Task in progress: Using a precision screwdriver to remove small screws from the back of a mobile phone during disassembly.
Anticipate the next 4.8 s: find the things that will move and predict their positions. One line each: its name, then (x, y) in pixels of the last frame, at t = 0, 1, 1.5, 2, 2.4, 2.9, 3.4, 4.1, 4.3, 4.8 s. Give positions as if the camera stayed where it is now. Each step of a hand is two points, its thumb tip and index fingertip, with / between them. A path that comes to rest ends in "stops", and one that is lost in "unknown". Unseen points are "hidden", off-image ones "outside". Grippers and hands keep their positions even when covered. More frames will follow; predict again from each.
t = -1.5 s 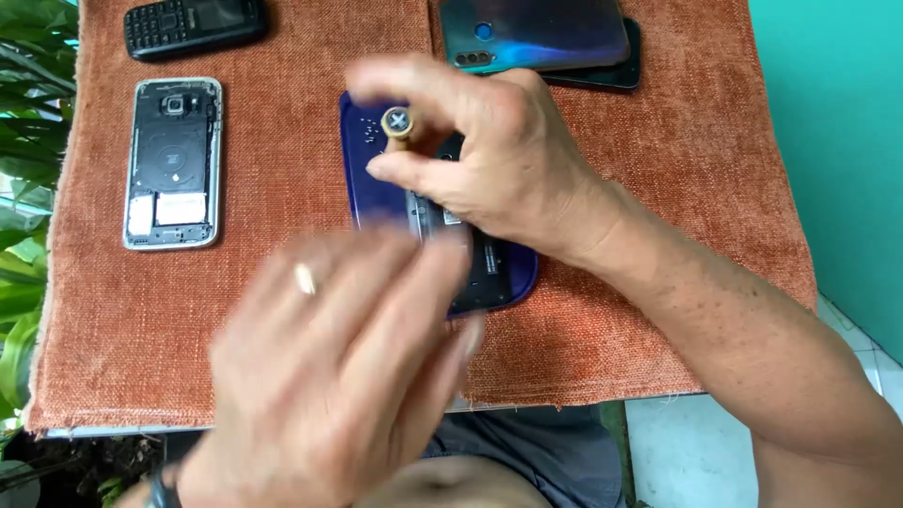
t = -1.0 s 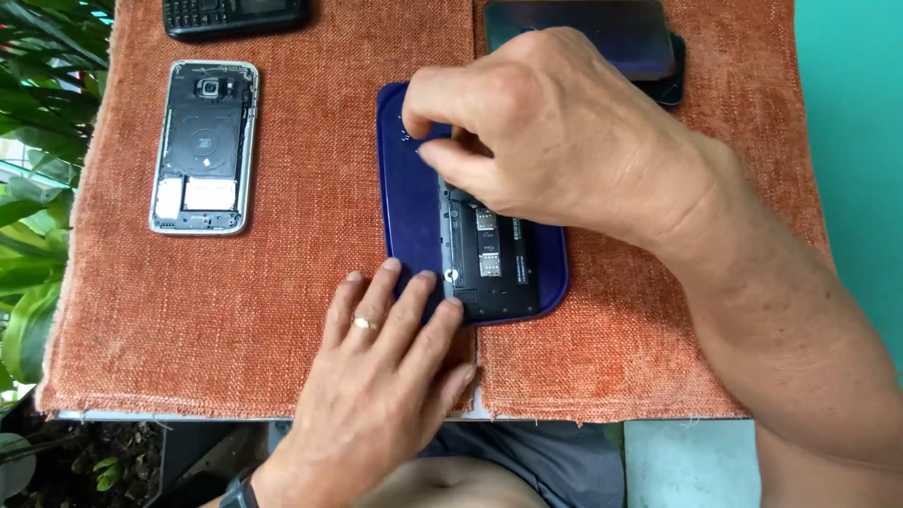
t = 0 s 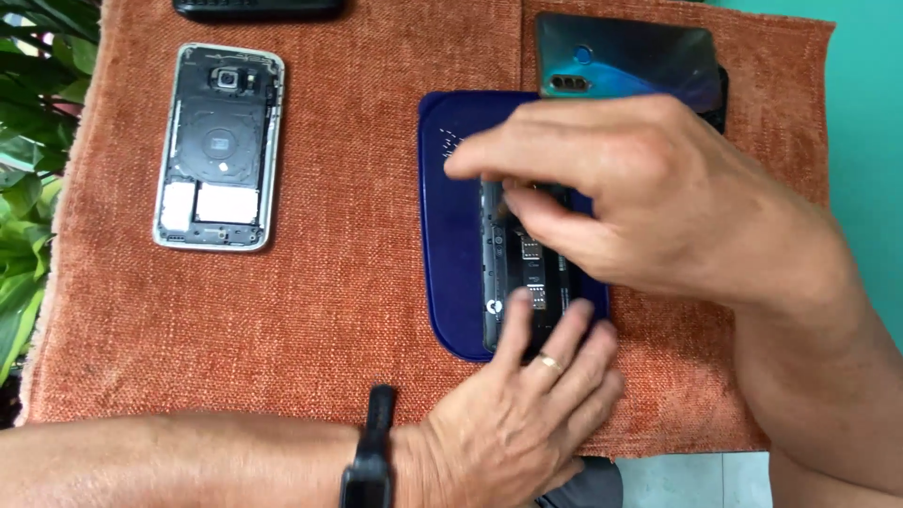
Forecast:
left hand: (588, 463)/(622, 376) (577, 422)/(609, 367) stops
right hand: (503, 184)/(454, 162) (514, 186)/(462, 169) (497, 174)/(481, 165) (502, 177)/(474, 171) (522, 196)/(448, 178) (485, 183)/(461, 173) (506, 187)/(447, 172) (507, 178)/(450, 164) (478, 182)/(467, 149) (483, 168)/(466, 166)

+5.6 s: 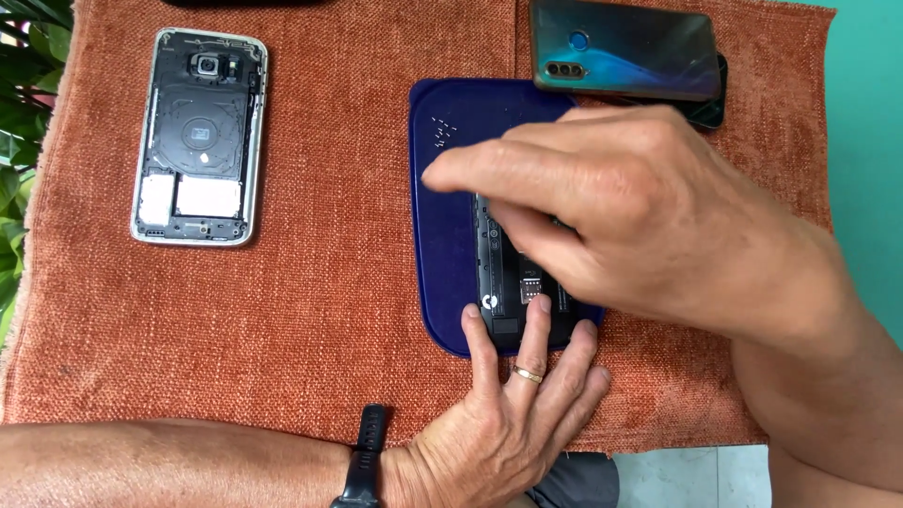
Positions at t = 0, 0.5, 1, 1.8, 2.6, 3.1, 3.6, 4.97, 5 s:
right hand: (487, 188)/(431, 175) (480, 180)/(452, 119) (468, 161)/(459, 147) (511, 165)/(441, 152) (492, 183)/(460, 155) (499, 170)/(435, 151) (483, 173)/(445, 153) (504, 190)/(452, 181) (492, 187)/(457, 178)

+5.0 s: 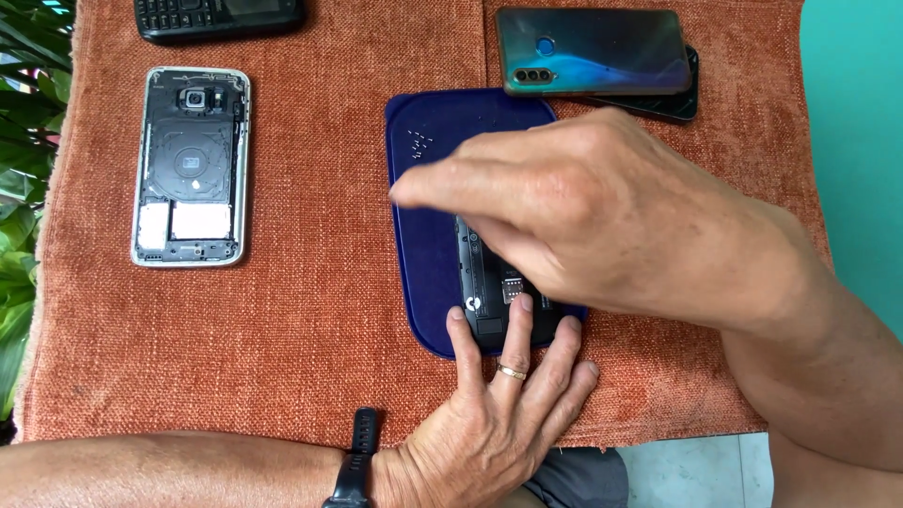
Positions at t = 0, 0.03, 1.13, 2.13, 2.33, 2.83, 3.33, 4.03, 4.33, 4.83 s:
right hand: (462, 196)/(409, 191) (450, 194)/(414, 188) (447, 183)/(415, 172) (492, 174)/(425, 161) (471, 183)/(447, 174) (489, 170)/(498, 174) (485, 202)/(402, 193) (461, 189)/(410, 172) (457, 184)/(421, 169) (443, 207)/(413, 178)

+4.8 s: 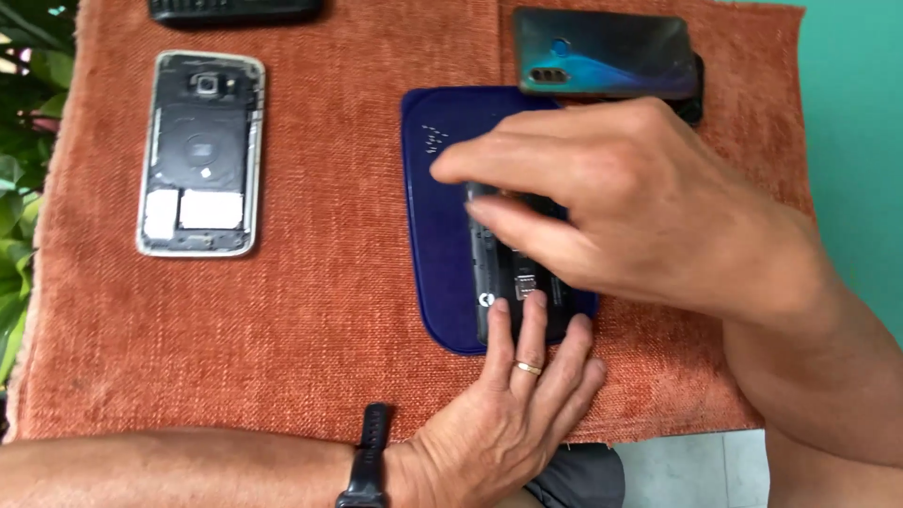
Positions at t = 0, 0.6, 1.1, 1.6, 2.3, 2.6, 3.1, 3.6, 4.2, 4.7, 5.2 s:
brass precision screwdriver: hidden hidden hidden hidden (582, 119) (638, 48) (642, 22) (750, 26) (663, 153) (656, 203) (595, 226)
left hand: (568, 416)/(606, 360) (573, 418)/(608, 363) (571, 416)/(606, 360) (571, 419)/(606, 361) (580, 489)/(618, 369) (533, 196)/(504, 182) (512, 112)/(476, 127) (547, 284)/(516, 300) (436, 296)/(449, 236) (406, 389)/(447, 246) (400, 383)/(446, 248)
right hand: (470, 201)/(443, 171) (518, 183)/(445, 182) (498, 189)/(431, 172) (509, 185)/(428, 162) (588, 120)/(507, 66) (652, 53)/outside (654, 31)/outside (737, 14)/outside (635, 155)/(617, 84) (610, 168)/(618, 130) (546, 196)/(561, 164)

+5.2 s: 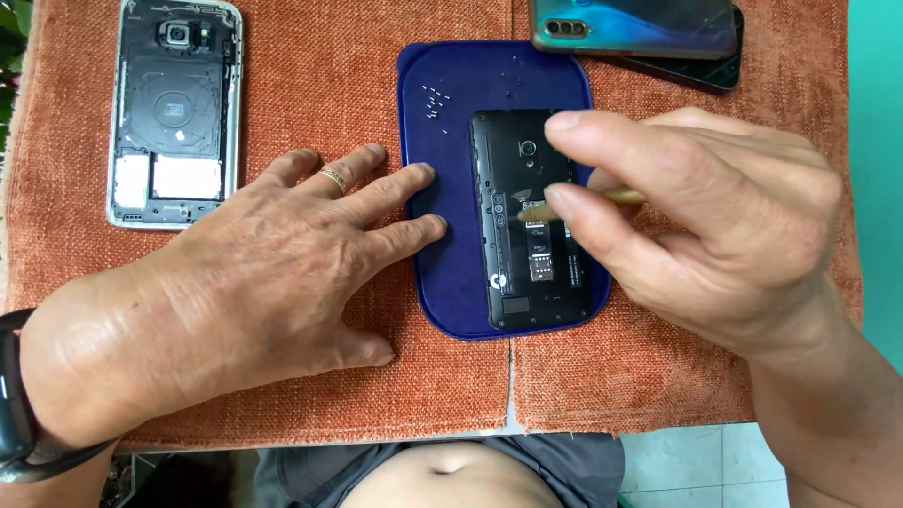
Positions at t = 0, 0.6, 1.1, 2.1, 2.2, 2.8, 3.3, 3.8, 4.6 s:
brass precision screwdriver: (607, 199) (582, 188) (542, 167) hidden hidden hidden hidden hidden hidden
left hand: (389, 363)/(440, 220) (389, 363)/(440, 221) (391, 363)/(440, 217) (586, 454)/(637, 345) (591, 440)/(631, 329) (599, 433)/(615, 335) (594, 431)/(616, 336) (586, 398)/(605, 354) (582, 454)/(606, 355)
right hand: (551, 163)/(570, 124) (529, 154)/(547, 114) (484, 149)/(481, 126) (501, 148)/(470, 129) (517, 146)/(454, 120) (495, 126)/(490, 167) (525, 130)/(458, 136) (505, 151)/(429, 132) (490, 148)/(458, 134)

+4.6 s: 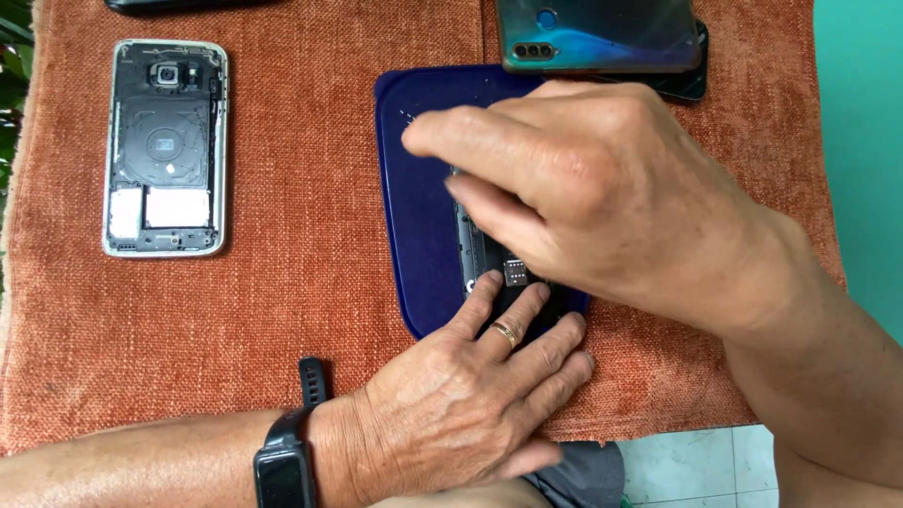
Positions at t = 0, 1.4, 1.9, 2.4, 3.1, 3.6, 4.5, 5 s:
left hand: (566, 457)/(586, 358) (564, 450)/(572, 350) (564, 451)/(570, 346) (559, 453)/(567, 350) (566, 445)/(573, 356) stops
right hand: (454, 164)/(419, 153) (464, 171)/(404, 164) (452, 175)/(395, 178) (438, 151)/(415, 157) (454, 157)/(407, 155) (498, 179)/(427, 184) (464, 157)/(446, 151) (467, 142)/(501, 189)

